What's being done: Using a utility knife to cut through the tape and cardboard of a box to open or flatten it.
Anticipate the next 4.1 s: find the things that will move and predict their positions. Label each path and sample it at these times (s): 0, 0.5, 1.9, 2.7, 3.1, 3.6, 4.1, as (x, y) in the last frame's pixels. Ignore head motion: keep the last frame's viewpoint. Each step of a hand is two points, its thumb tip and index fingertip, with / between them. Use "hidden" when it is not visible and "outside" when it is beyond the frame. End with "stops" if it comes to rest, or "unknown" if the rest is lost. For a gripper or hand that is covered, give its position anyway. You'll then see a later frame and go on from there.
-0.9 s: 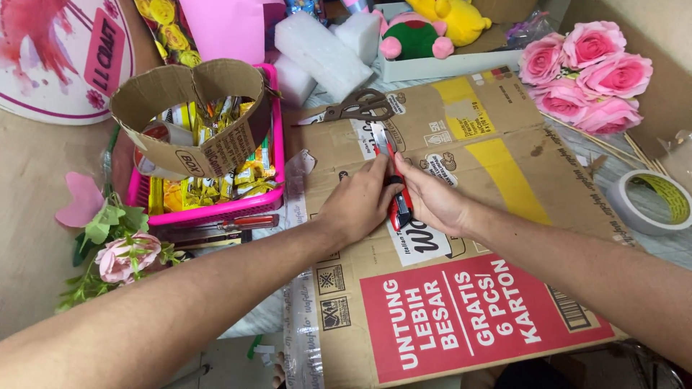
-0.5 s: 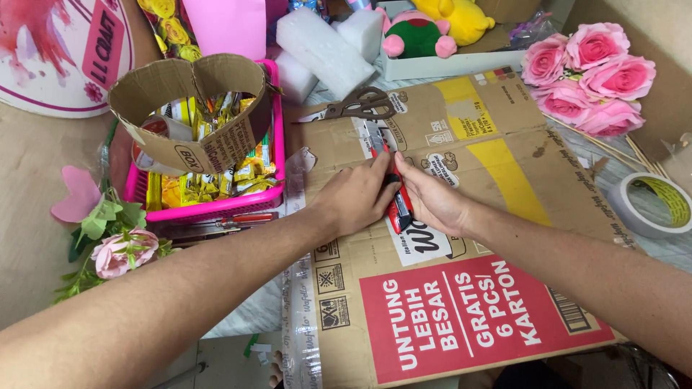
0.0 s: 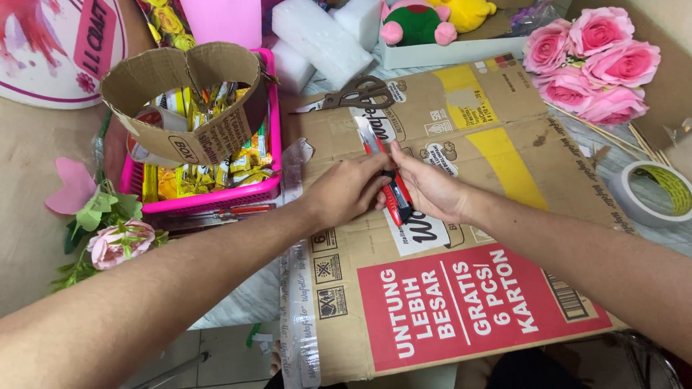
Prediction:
red and black utility knife: (387, 176) (385, 182) (373, 115) (363, 139) (358, 137) (371, 134) (380, 133)
left hand: (385, 178)/(390, 172) (385, 188)/(384, 170) (341, 183)/(331, 155) (340, 194)/(320, 161) stops
right hand: (392, 141)/(365, 169) (392, 139)/(362, 166) (366, 122)/(375, 122) (354, 146)/(363, 137) (351, 143)/(361, 133) (365, 143)/(381, 130) (371, 144)/(394, 131)

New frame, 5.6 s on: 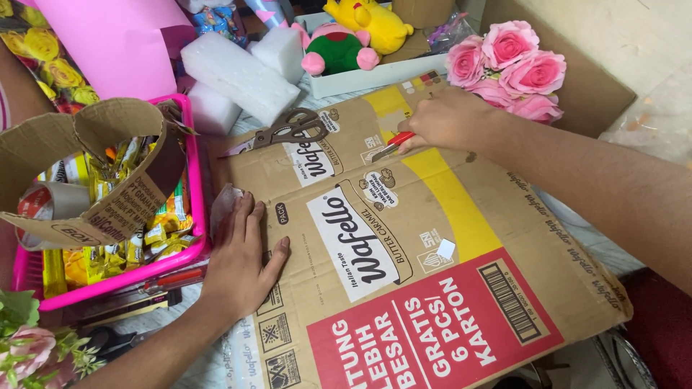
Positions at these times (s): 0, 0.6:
red and black utility knife: (407, 138) (444, 126)
right hand: (399, 150)/(422, 138) (438, 147)/(447, 121)

